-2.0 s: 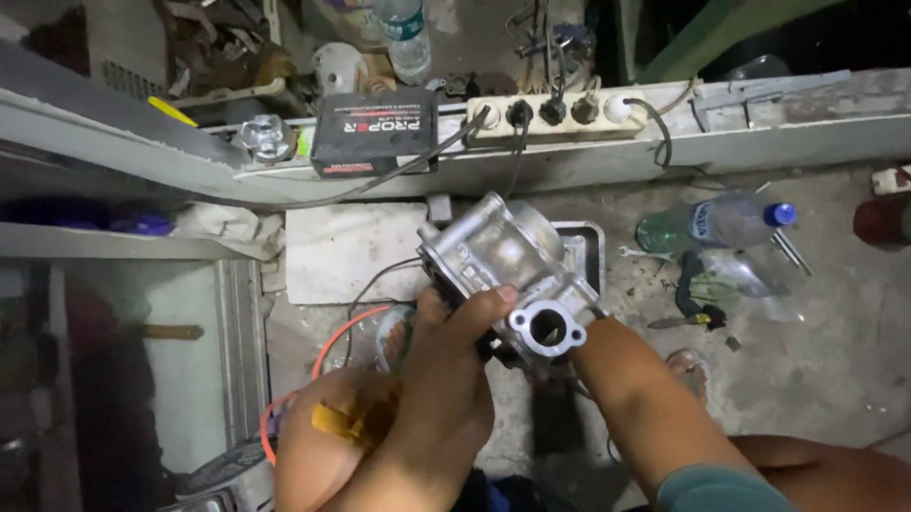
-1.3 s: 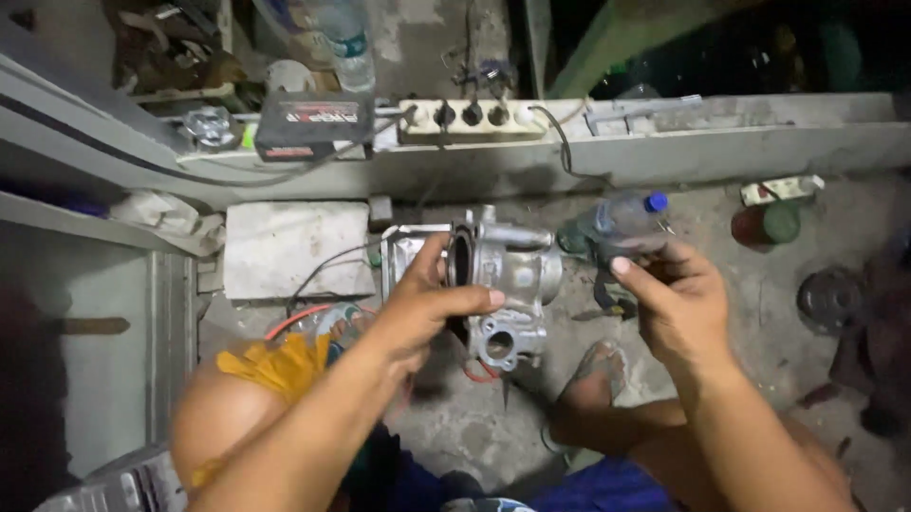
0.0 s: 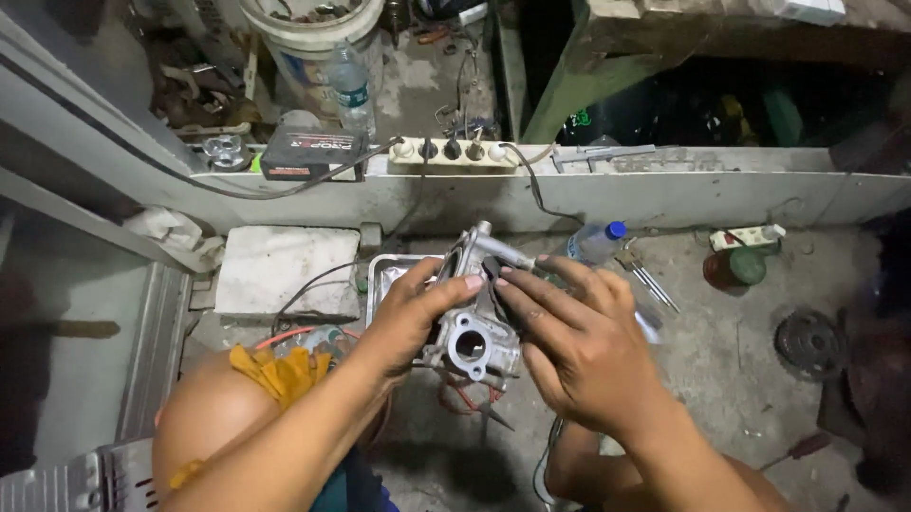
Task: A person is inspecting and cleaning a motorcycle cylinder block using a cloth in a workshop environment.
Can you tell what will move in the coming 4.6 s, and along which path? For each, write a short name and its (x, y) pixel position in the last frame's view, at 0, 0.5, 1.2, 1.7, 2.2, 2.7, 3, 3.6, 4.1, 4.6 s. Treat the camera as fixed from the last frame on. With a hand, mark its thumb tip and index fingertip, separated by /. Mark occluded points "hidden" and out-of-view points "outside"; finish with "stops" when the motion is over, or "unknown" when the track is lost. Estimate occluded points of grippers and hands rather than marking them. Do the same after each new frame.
silver motorcycle cylinder block: (477, 306) (489, 314) (489, 329) (495, 331) (515, 360) (509, 379) (514, 384) (520, 395) (519, 412) (521, 418)
dark grey sandpaper piece: (494, 279) (529, 318) (532, 321) (541, 323) (547, 347) (530, 374) (533, 378) (545, 394) (560, 382) (554, 383)
left hand: (472, 285)/(442, 256) (495, 280)/(480, 297) (498, 289)/(481, 272) (505, 292)/(489, 277) (518, 328)/(503, 325) (538, 343)/(520, 353) (545, 345)/(525, 358) (548, 350)/(539, 365) (546, 349)/(536, 371) (556, 357)/(547, 377)
right hand: (527, 337)/(501, 286) (532, 380)/(528, 300) (547, 370)/(534, 299) (557, 375)/(546, 300) (534, 366)/(547, 282) (527, 382)/(539, 318) (541, 389)/(547, 332) (544, 391)/(555, 355) (563, 385)/(577, 384) (566, 395)/(592, 385)

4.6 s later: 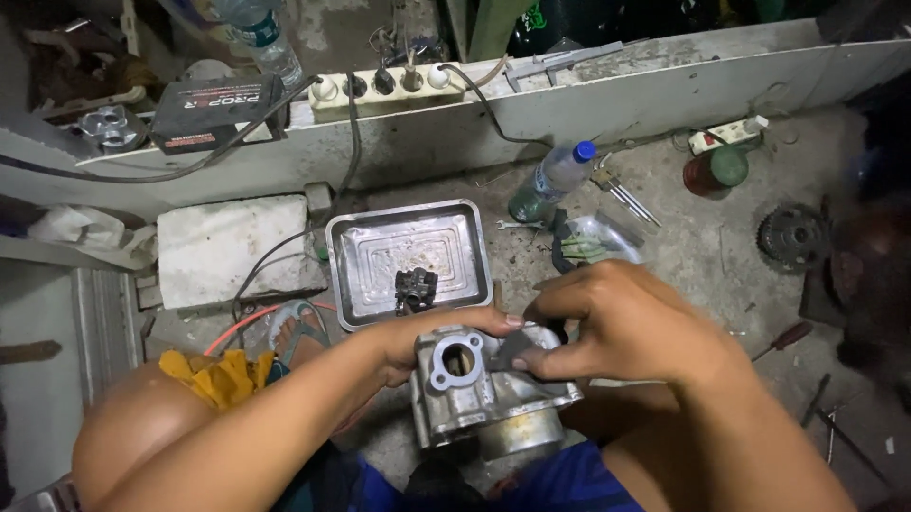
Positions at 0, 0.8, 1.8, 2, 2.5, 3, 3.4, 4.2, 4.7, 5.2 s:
silver motorcycle cylinder block: (487, 387) (485, 389) (489, 321) (488, 300) (491, 294) (491, 294) (487, 293) stops
dark grey sandpaper piece: (514, 350) (527, 354) (517, 302) (519, 282) (526, 267) (525, 280) (523, 257) (520, 258) (512, 273) (513, 278)
left hand: (516, 316)/(513, 336) (523, 322)/(522, 341) (513, 276)/(494, 288) (498, 254)/(487, 270) (505, 254)/(488, 262) (506, 257)/(488, 259) (481, 252)/(466, 254) (497, 253)/(483, 257) (495, 250)/(481, 257) (486, 255)/(476, 259)
right hand: (528, 361)/(557, 345) (536, 364)/(543, 353) (500, 337)/(499, 242) (508, 311)/(510, 232) (507, 276)/(513, 228) (500, 292)/(503, 235) (511, 266)/(512, 227) (508, 264)/(507, 224) (496, 279)/(499, 224) (494, 287)/(499, 238)

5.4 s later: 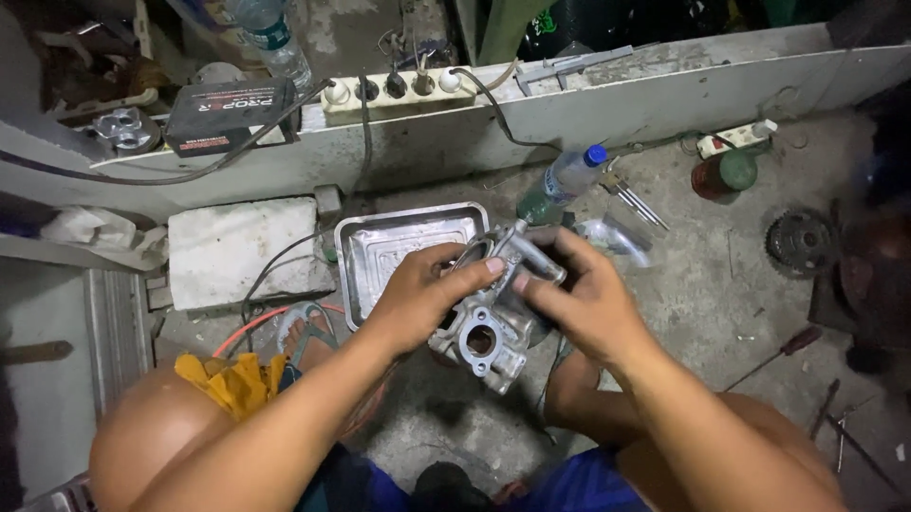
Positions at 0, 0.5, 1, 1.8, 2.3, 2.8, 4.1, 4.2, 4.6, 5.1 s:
silver motorcycle cylinder block: (494, 306) (496, 302) (491, 303) (491, 306) (492, 303) (491, 283) (513, 299) (514, 299) (497, 276) (488, 278)
dark grey sandpaper piece: (522, 284) (528, 278) (519, 289) (516, 303) (516, 291) (560, 279) (618, 234) (620, 232) (595, 259) (548, 254)
left hand: (487, 265)/(474, 263) (489, 263)/(475, 262) (482, 263)/(469, 266) (477, 266)/(469, 266) (478, 262)/(470, 264) (472, 247)/(464, 241) (492, 301)/(504, 250) (495, 300)/(500, 246) (487, 283)/(484, 228) (487, 272)/(481, 235)
right hand: (512, 283)/(516, 241) (522, 272)/(518, 241) (508, 296)/(509, 249) (507, 304)/(507, 247) (512, 297)/(509, 249) (531, 278)/(542, 240) (636, 189)/(628, 204) (631, 192)/(631, 197) (585, 228)/(601, 214) (542, 237)/(583, 216)

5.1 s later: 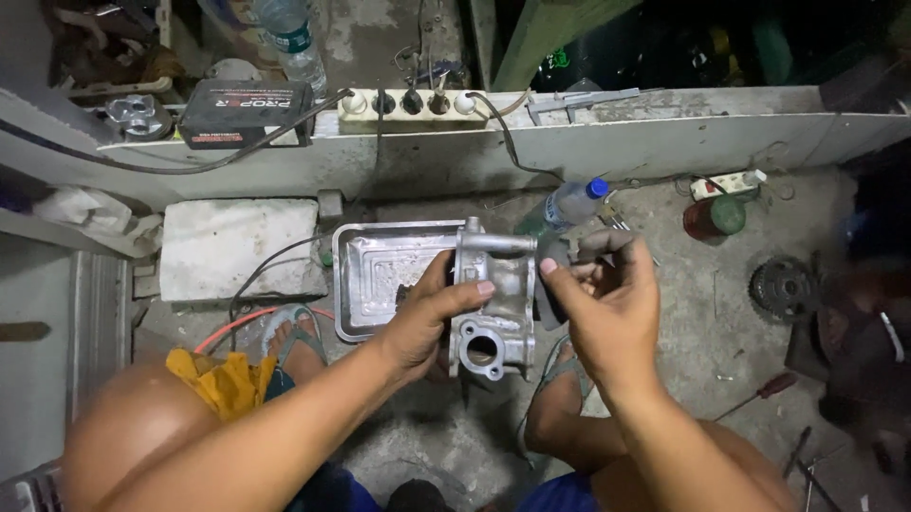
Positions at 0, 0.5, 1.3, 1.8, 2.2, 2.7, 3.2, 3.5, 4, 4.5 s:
silver motorcycle cylinder block: (492, 299) (467, 276) (473, 280) (483, 286) (499, 315) (496, 308) (491, 324) (493, 322) (481, 288) (483, 290)
dark grey sandpaper piece: (551, 280) (521, 277) (524, 280) (532, 288) (540, 297) (550, 309) (540, 321) (550, 315) (538, 274) (537, 265)
left hand: (494, 293)/(487, 256) (472, 251)/(487, 265) (487, 255)/(491, 279) (498, 262)/(498, 285) (517, 299)/(484, 281) (504, 294)/(494, 284) (502, 292)/(507, 313) (504, 290)/(510, 316) (491, 259)/(499, 281) (490, 260)/(499, 281)
right hand: (547, 263)/(587, 247) (516, 303)/(516, 262) (527, 308)/(515, 262) (525, 335)/(525, 264) (508, 364)/(516, 296) (508, 356)/(521, 294) (509, 378)/(526, 286) (527, 369)/(542, 261) (527, 276)/(546, 260) (526, 271)/(523, 269)

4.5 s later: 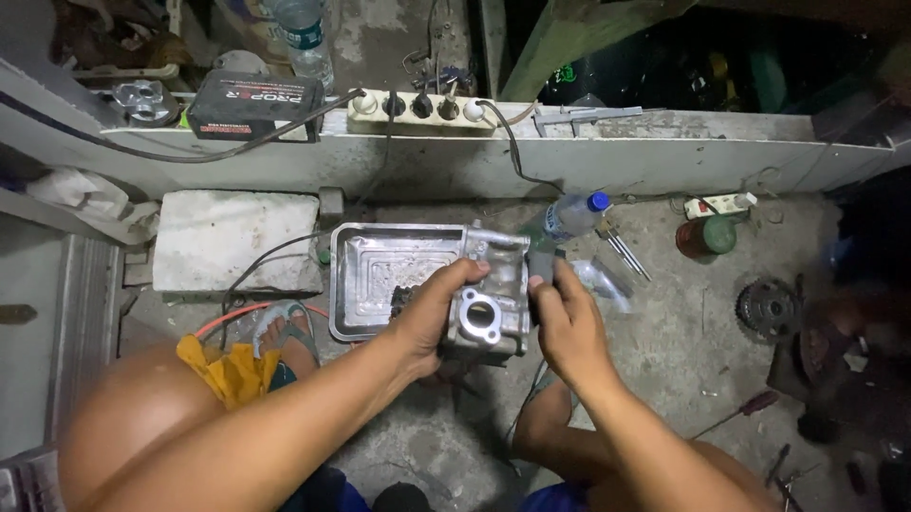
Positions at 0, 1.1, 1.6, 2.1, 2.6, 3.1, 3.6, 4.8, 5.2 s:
silver motorcycle cylinder block: (488, 294) (494, 297) (496, 295) (494, 299) (488, 296) (487, 298) (487, 297) (473, 301) (497, 263)
dark grey sandpaper piece: (541, 272) (550, 269) (549, 262) (548, 272) (549, 275) (542, 274) (545, 275) (619, 247) (601, 217)
left hand: (498, 265)/(503, 286) (503, 266)/(511, 288) (506, 275)/(505, 273) (501, 272)/(510, 288) (490, 263)/(499, 280) (492, 268)/(500, 288) (491, 265)/(499, 289) (458, 291)/(469, 241) (482, 271)/(470, 186)
right hand: (530, 277)/(526, 276) (550, 279)/(541, 257) (553, 269)/(547, 253) (547, 267)/(548, 259) (535, 271)/(532, 262) (546, 269)/(531, 247) (553, 277)/(536, 248) (625, 235)/(619, 227) (611, 207)/(607, 193)

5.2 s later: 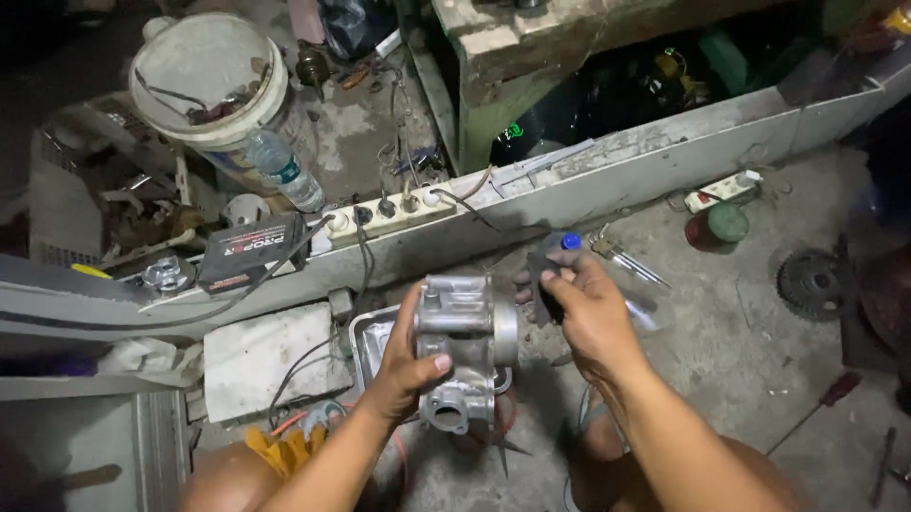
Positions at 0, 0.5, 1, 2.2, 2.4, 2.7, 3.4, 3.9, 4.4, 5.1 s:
silver motorcycle cylinder block: (461, 348) (446, 286) (445, 295) (422, 328) (439, 335) (449, 311) (422, 387) (440, 375) (422, 375) (424, 374)
dark grey sandpaper piece: (544, 282) (504, 279) (510, 282) (489, 307) (496, 304) (505, 301) (450, 362) (474, 341) (461, 357) (462, 346)
left hand: (442, 365)/(427, 281) (454, 337)/(416, 247) (456, 341)/(407, 251) (430, 372)/(395, 281) (445, 389)/(413, 290) (452, 384)/(396, 262) (389, 349)/(419, 363) (429, 345)/(423, 332) (425, 351)/(408, 330) (442, 380)/(413, 332)
right hand: (547, 273)/(546, 256) (500, 283)/(502, 262) (499, 286)/(490, 279) (479, 311)/(471, 318) (494, 312)/(478, 309) (494, 298)/(484, 292) (450, 373)/(442, 361) (460, 346)/(467, 362) (446, 349)/(453, 361) (471, 362)/(465, 370)

